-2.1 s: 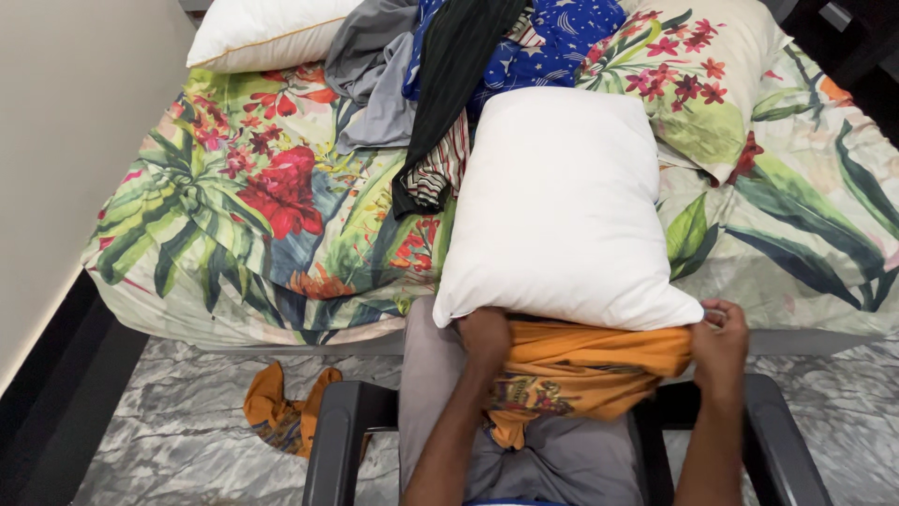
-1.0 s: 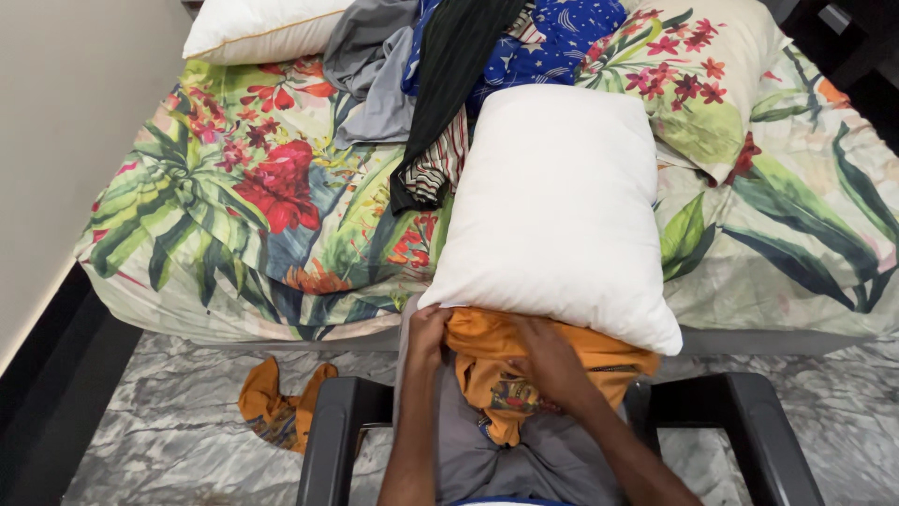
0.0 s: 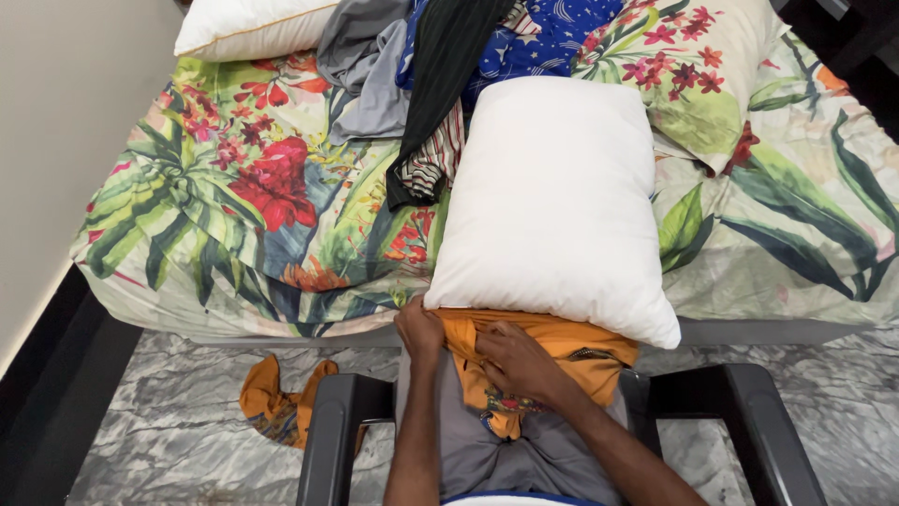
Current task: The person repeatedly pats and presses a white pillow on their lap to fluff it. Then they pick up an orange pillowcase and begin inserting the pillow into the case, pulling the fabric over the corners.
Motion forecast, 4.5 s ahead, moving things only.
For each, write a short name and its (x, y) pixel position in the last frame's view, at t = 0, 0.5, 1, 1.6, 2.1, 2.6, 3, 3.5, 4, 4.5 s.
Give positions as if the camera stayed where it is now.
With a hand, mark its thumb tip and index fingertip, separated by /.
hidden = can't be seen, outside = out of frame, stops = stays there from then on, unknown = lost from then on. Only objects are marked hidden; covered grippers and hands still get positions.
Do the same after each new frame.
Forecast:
orange printed pillowcase: (541, 363) (533, 364) (518, 356) (501, 349) (508, 351) (509, 339) (544, 332) (555, 337) stops
left hand: (425, 311)/(425, 296) (423, 282)/(421, 282) (420, 264)/(425, 264) (424, 278)/(420, 274) (438, 244)/(433, 255) (442, 246)/(443, 240) (483, 246)/(480, 232) (521, 245)/(526, 224) (624, 302)/(612, 280) (616, 280)/(593, 271)
right hand: (486, 364)/(483, 352) (486, 339)/(481, 325) (463, 304)/(451, 287) (445, 277)/(447, 260) (507, 289)/(509, 282) (526, 328)/(539, 308) (634, 303)/(650, 317) (663, 319)/(664, 318) (669, 326)/(676, 330) (647, 323)/(636, 336)

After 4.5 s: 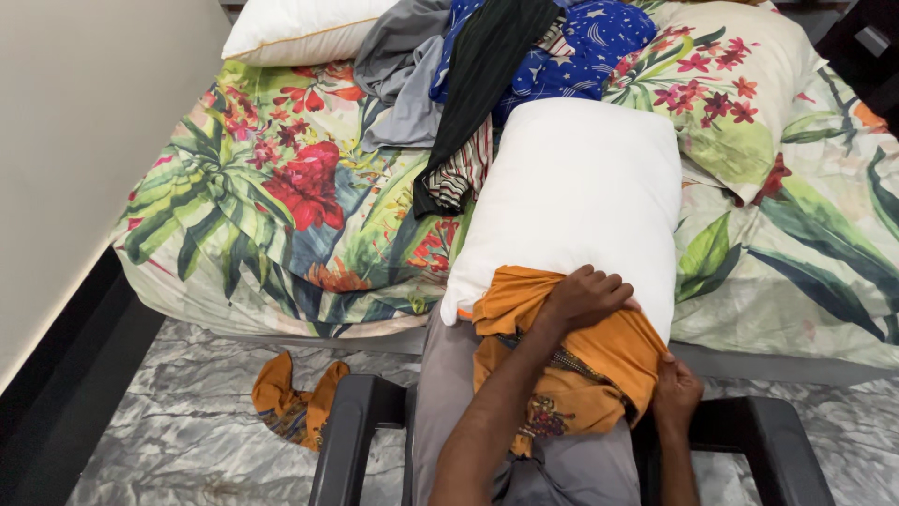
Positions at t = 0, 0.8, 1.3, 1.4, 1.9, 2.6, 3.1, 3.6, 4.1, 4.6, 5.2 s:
white pillow with blue piping: (573, 214) (577, 206) (574, 209) (574, 207) (579, 210) (583, 212) (588, 218) (596, 213) (595, 185) (548, 237) (546, 258)
orange printed pillowcase: (576, 358) (565, 354) (548, 356) (547, 353) (552, 356) (554, 361) (560, 363) (573, 359) (587, 345) (538, 380) (571, 440)
left hand: (638, 305)/(615, 295) (485, 288)/(487, 281) (460, 290)/(453, 284) (460, 284)/(457, 280) (475, 287)/(474, 277) (473, 284)/(469, 269) (473, 278)/(473, 252) (486, 278)/(496, 271) (565, 330)/(575, 327) (540, 361)/(540, 348) (516, 380)/(472, 323)
right hand: (667, 352)/(654, 364) (673, 275)/(673, 302) (641, 294)/(657, 300) (592, 304)/(613, 296) (544, 300)/(563, 279) (559, 303)/(589, 305) (666, 353)/(669, 356) (694, 298)/(689, 297) (551, 274)/(551, 261) (479, 308)/(488, 301) (596, 359)/(589, 357)

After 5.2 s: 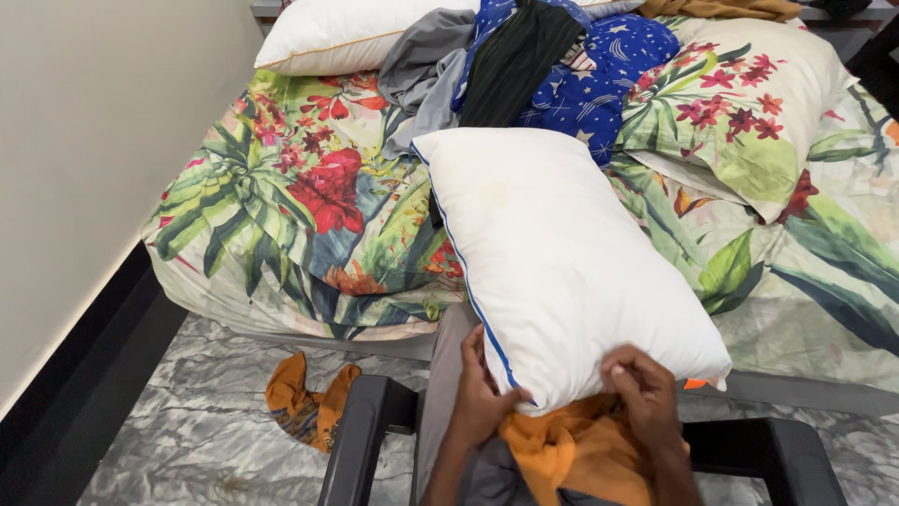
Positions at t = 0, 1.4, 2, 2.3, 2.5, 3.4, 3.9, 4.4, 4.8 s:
white pillow with blue piping: (559, 264) (548, 262) (548, 262) (553, 279) (557, 281) (546, 276) (529, 278) stops
orange printed pillowcase: (583, 450) (628, 391) (640, 455) (639, 456) (647, 454) (610, 429) (583, 449) (612, 434) (621, 433)
left hand: (528, 387)/(486, 329) (513, 345)/(531, 332) (555, 485)/(517, 446) outside/(538, 473) (600, 502)/(547, 472) (502, 404)/(488, 410) (482, 439)/(471, 426) (457, 458)/(462, 435) (476, 430)/(460, 433)
right hand: (610, 370)/(602, 367) (805, 335)/(791, 337) (735, 360)/(732, 367) (734, 364)/(733, 370) (723, 365)/(725, 371) (715, 343)/(726, 320) (638, 343)/(632, 315) (524, 413)/(529, 361) (511, 412)/(522, 346)

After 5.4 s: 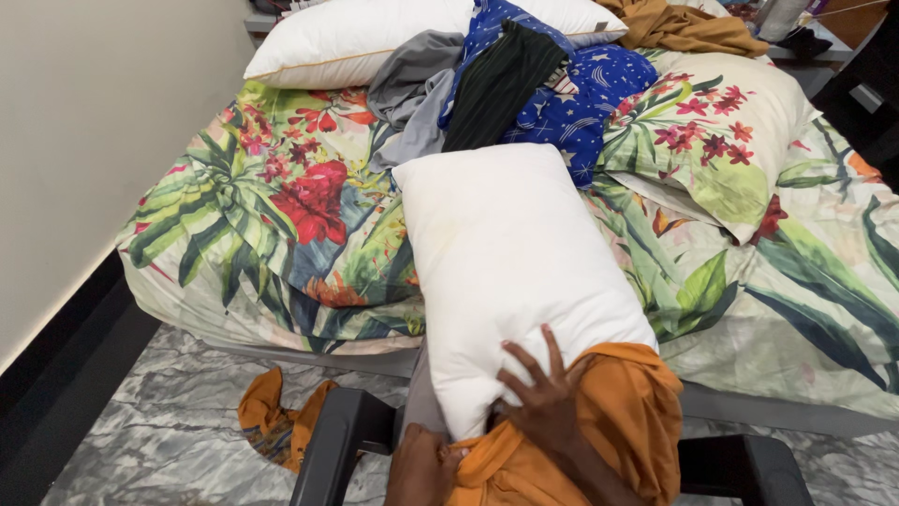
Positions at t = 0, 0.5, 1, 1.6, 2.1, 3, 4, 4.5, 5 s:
orange printed pillowcase: (597, 439) (593, 438) (593, 439) (588, 437) (574, 443) (563, 444) (569, 427) (562, 434) (563, 423)
left hand: (462, 456)/(441, 458) (443, 424)/(444, 419) (453, 453)/(449, 426) (440, 386)/(437, 385) (414, 384)/(413, 388) (452, 357)/(443, 340) (446, 333)/(446, 326) (444, 376)/(434, 342) (495, 360)/(499, 349)
right hand: (499, 403)/(501, 378) (504, 402)/(510, 391) (502, 412)/(508, 401) (508, 415)/(498, 414) (501, 418)/(503, 419) (542, 410)/(534, 398) (650, 325)/(654, 315) (624, 324)/(628, 319) (634, 327)/(639, 322)

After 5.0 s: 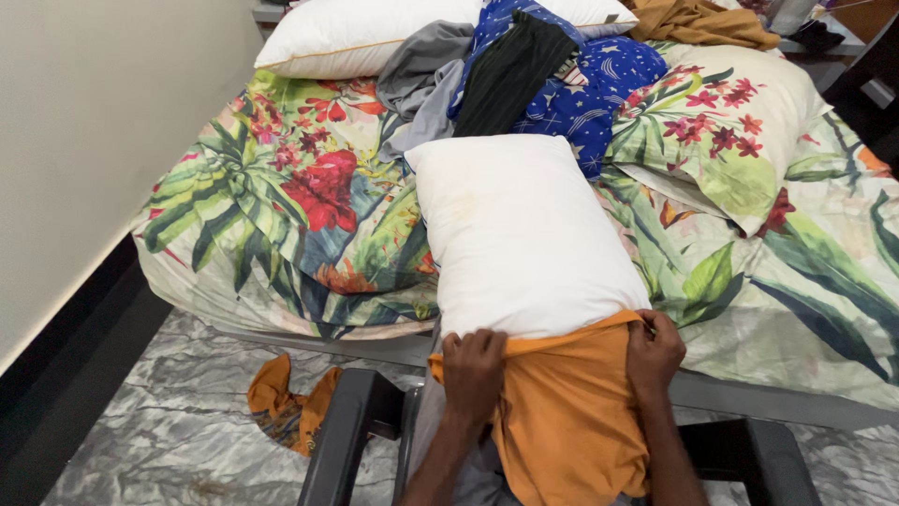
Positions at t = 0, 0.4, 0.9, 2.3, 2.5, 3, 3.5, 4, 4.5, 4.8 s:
white pillow with blue piping: (525, 257) (528, 256) (527, 261) (538, 248) (535, 256) (521, 252) (526, 249) (524, 251) (522, 243) (520, 238)
orange printed pillowcase: (565, 410) (571, 397) (562, 414) (580, 404) (575, 414) (573, 409) (569, 409) (581, 405) (562, 400) (547, 387)
left hand: (500, 347)/(504, 336) (457, 322)/(449, 313) (434, 399)/(435, 378) (482, 341)/(468, 334) (477, 373)/(490, 362) (464, 357)/(477, 344) (467, 337)/(478, 333) (484, 389)/(492, 368) (446, 321)/(438, 305) (429, 292)/(435, 279)
right hand: (637, 318)/(642, 313) (636, 321)/(639, 311) (661, 337)/(663, 329) (581, 340)/(599, 325) (581, 349)/(595, 336) (652, 317)/(654, 319) (653, 332)/(647, 333) (657, 313)/(650, 322) (639, 327)/(638, 317) (632, 314)/(618, 303)

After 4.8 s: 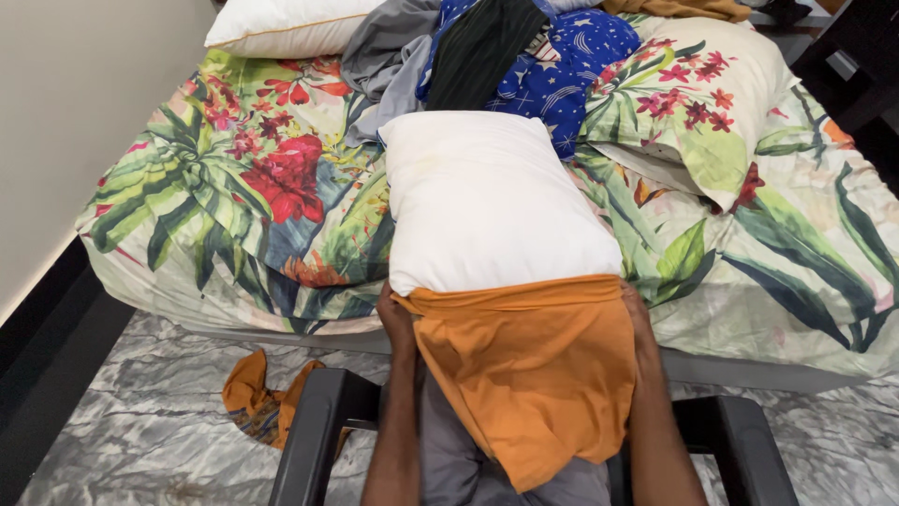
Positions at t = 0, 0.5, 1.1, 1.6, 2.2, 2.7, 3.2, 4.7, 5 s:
white pillow with blue piping: (493, 222) (490, 223) (479, 236) (480, 231) (484, 235) (481, 230) stops
orange printed pillowcase: (527, 371) (532, 370) (524, 385) (523, 373) (513, 392) (512, 374) (517, 379) (518, 370) (524, 373)
left hand: (403, 283)/(408, 269) (413, 272)/(410, 255) (418, 308)/(404, 294) (402, 309)/(391, 300) (400, 311)/(404, 314) (387, 309)/(385, 309) (459, 353)/(412, 304) (425, 268)/(420, 260) (510, 300)/(474, 261)
right hand: (608, 293)/(594, 282) (607, 282)/(601, 269) (604, 287)/(587, 270) (588, 262)/(588, 271) (564, 293)/(563, 288) (526, 254)/(553, 272) (531, 255)/(558, 279) (585, 281)/(583, 276) (577, 282)/(576, 280)

